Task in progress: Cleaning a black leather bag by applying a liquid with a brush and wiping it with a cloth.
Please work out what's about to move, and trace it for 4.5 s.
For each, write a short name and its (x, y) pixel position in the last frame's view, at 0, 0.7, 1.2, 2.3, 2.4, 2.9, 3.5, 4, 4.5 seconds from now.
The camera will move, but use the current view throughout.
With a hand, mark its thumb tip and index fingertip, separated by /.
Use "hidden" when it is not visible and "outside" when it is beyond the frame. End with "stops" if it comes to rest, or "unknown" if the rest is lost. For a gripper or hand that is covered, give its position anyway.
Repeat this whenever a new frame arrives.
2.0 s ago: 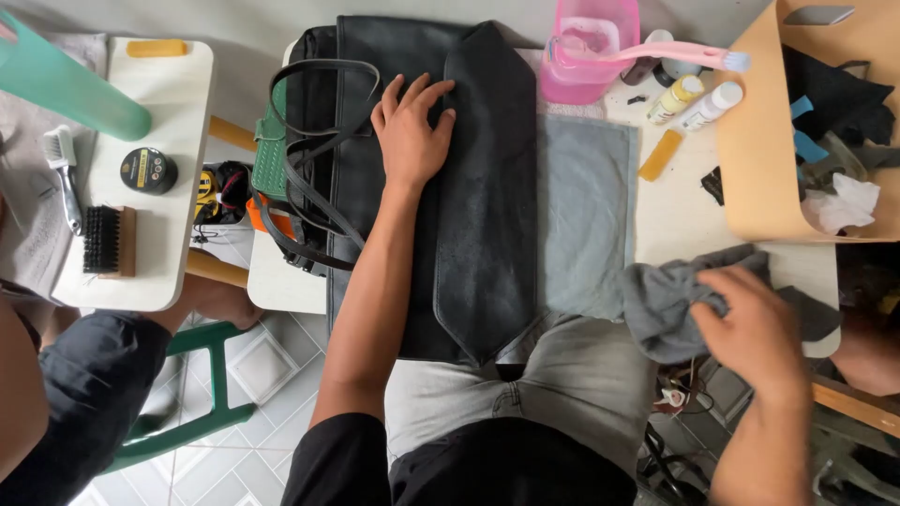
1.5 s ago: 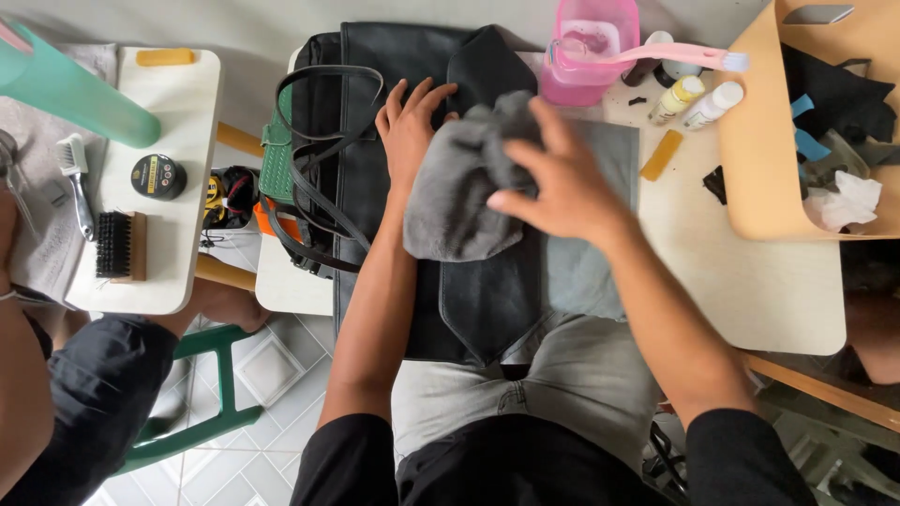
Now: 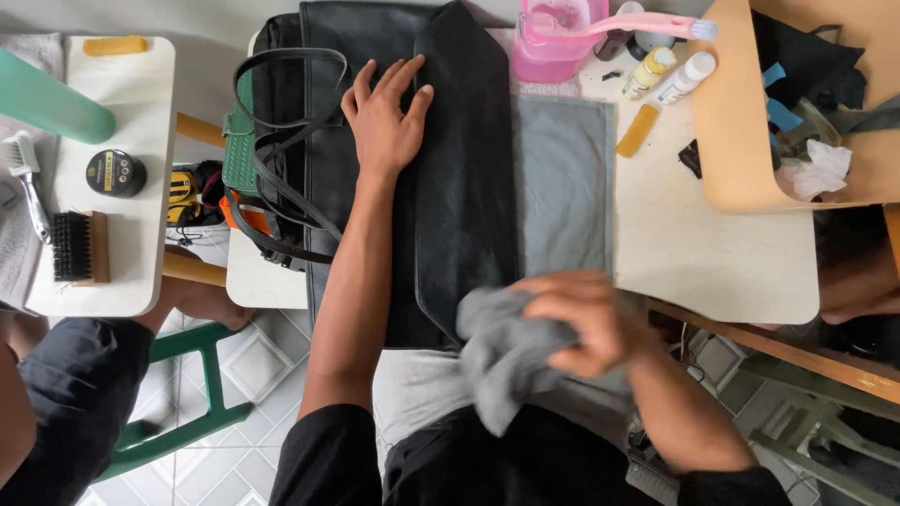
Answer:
dark gray cloth: (509, 351) (730, 222) stops
left hand: (427, 90)/(420, 61) (427, 86)/(414, 99) (410, 85)/(414, 105) (420, 92)/(417, 84) stops
right hand: (548, 355)/(536, 323) (537, 267)/(567, 186) (426, 359)/(413, 265) (428, 147)/(459, 78) (432, 225)/(464, 138) (512, 349)/(507, 287) (539, 285)/(533, 244) (535, 277)/(533, 248) (535, 276)/(532, 247)

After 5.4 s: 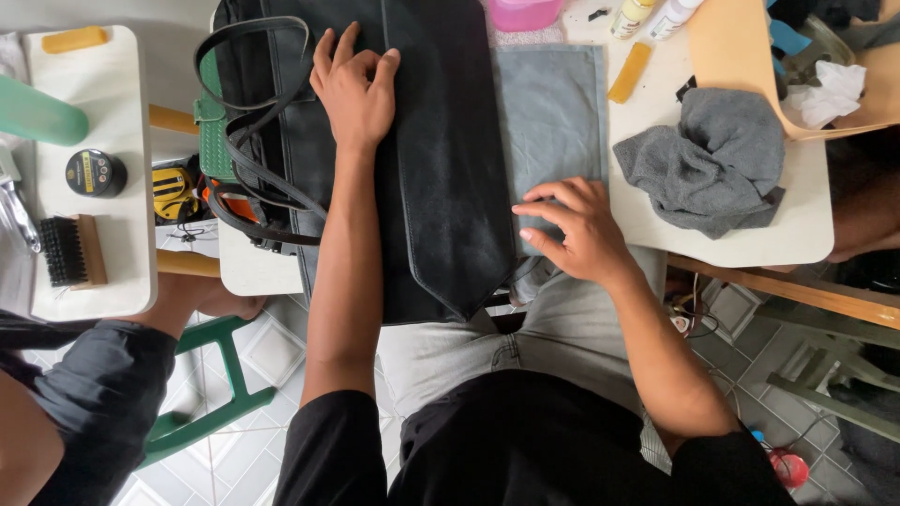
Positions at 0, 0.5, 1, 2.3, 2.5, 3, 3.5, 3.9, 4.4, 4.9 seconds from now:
clear toothbrush: hidden hidden hidden outside outside outside (560, 14) (562, 89) (511, 276) (525, 263)
left hand: (393, 56)/(391, 85) (400, 67)/(386, 91) (399, 64)/(383, 90) (444, 90)/(388, 85) (443, 91)/(389, 89) (431, 72)/(388, 93) (416, 68)/(391, 72) (427, 95)/(386, 50) (444, 90)/(381, 75) (444, 91)/(382, 76)
right hand: (524, 233)/(516, 212) (409, 250)/(424, 166) (416, 321)/(412, 223) outside (601, 4)/outside (587, 38)/(599, 5) (568, 68)/(560, 58) (580, 147)/(566, 128) (545, 290)/(540, 278) (555, 272)/(550, 267)

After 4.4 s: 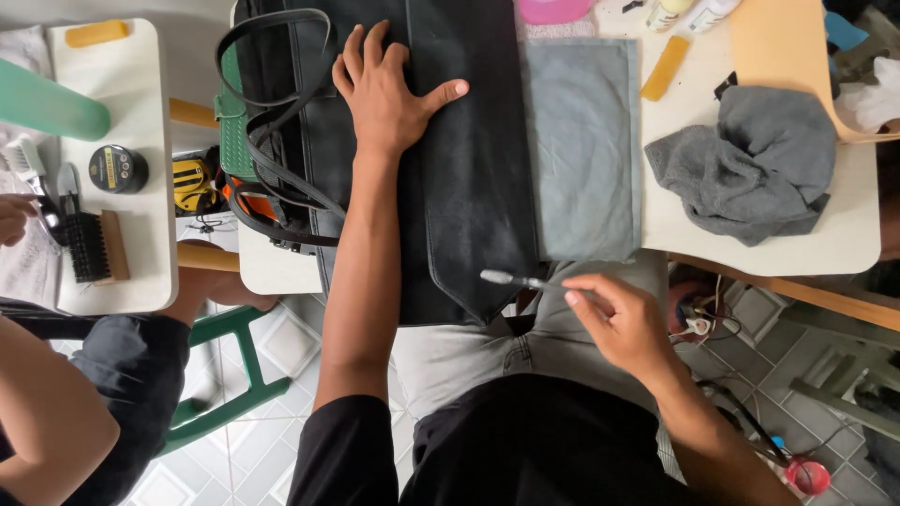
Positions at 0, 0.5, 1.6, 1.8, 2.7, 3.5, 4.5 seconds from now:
clear toothbrush: (537, 284) (552, 271) (569, 277) (567, 276) (567, 246) (549, 253) (522, 237)
left hand: (472, 87)/(406, 71) (472, 88)/(407, 72) (470, 86)/(407, 68) (469, 85)/(406, 66) (470, 85)/(406, 70) (462, 86)/(406, 64) (449, 69)/(387, 48)
right hand: (572, 300)/(567, 287) (583, 281)/(578, 276) (599, 291)/(591, 283) (597, 291)/(588, 285) (592, 266)/(583, 260) (582, 271)/(574, 269) (551, 260)/(551, 271)

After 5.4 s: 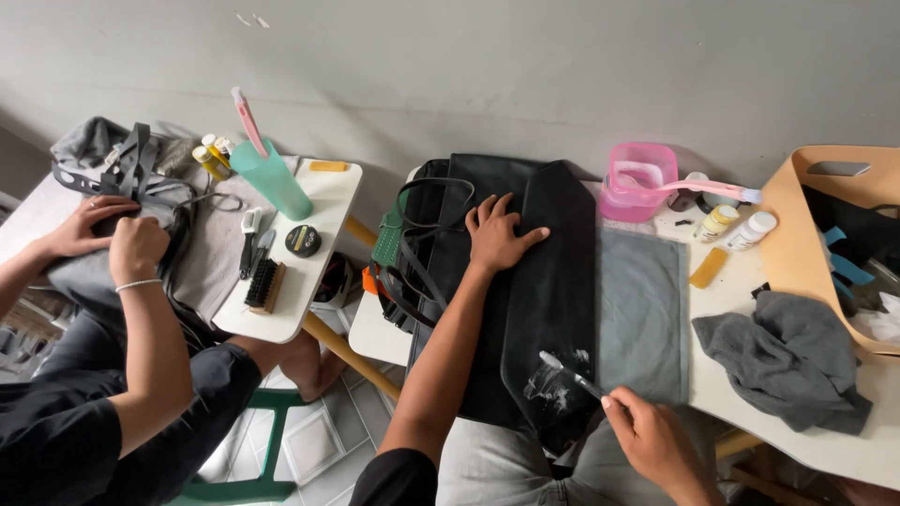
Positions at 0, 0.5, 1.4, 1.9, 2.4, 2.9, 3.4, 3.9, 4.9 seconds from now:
clear toothbrush: (581, 381) (579, 379) (584, 384) (564, 403) (547, 403) (549, 389) (569, 407) (584, 417) (614, 420)
left hand: (546, 234)/(517, 236) (539, 217)/(529, 224) (534, 252)/(528, 228) (525, 456)/(544, 453) (541, 425)/(531, 388) (540, 428)/(529, 390) outside (550, 217)/(537, 193) (553, 225)/(529, 192)
right hand: (609, 406)/(609, 413) (610, 397)/(619, 410) (609, 403)/(615, 418) (590, 418)/(602, 432) (575, 409)/(589, 431) (572, 397)/(583, 415) (596, 416)/(607, 435) (609, 431)/(619, 444) (639, 432)/(647, 454)

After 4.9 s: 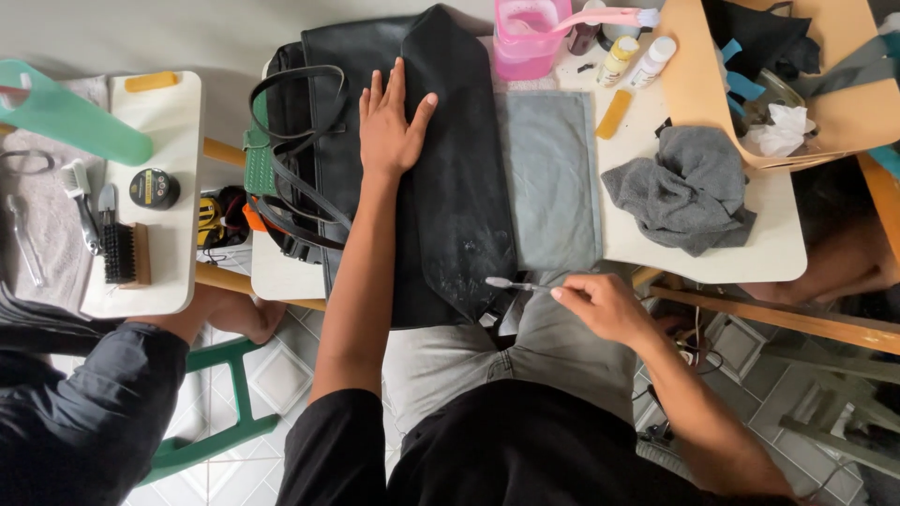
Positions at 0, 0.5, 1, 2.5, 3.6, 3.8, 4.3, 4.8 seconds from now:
clear toothbrush: (534, 288) (525, 244) (492, 283) (495, 265) (529, 263) (520, 263) (494, 268) (482, 289)
left hand: (432, 99)/(396, 63) (425, 94)/(398, 81) (420, 96)/(406, 104) (425, 109)/(404, 108) (424, 113)/(400, 121) (418, 109)/(397, 119) (421, 105)/(404, 124) (422, 105)/(405, 129)
right hand: (557, 292)/(568, 309) (550, 258)/(563, 272) (515, 294)/(532, 312) (517, 276)/(524, 285) (551, 277)/(566, 293) (539, 277)/(561, 295) (519, 275)/(541, 286) (505, 290)/(528, 309)

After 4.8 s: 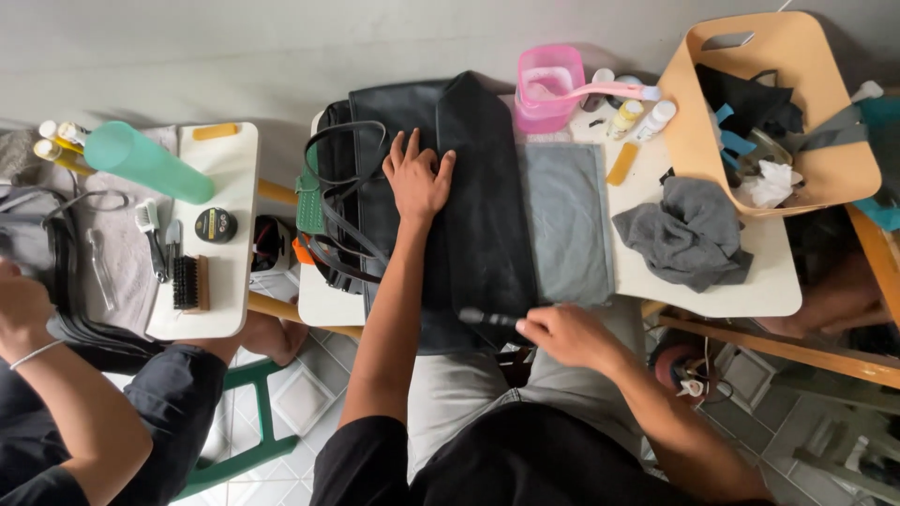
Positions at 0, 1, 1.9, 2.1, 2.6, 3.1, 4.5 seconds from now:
clear toothbrush: (505, 320) (556, 89) (540, 254) (525, 306) (520, 312) (526, 293) (495, 293)
left hand: (455, 156)/(437, 174) (465, 141)/(439, 161) (466, 143)/(439, 155) (467, 143)/(439, 155) (468, 147)/(438, 156) (467, 149)/(437, 157) (466, 151)/(439, 164)
right hand: (526, 322)/(546, 340) (564, 94)/(565, 100) (565, 264)/(554, 262) (547, 304)/(545, 310) (541, 312)/(542, 313) (542, 301)/(543, 301) (511, 300)/(521, 306)

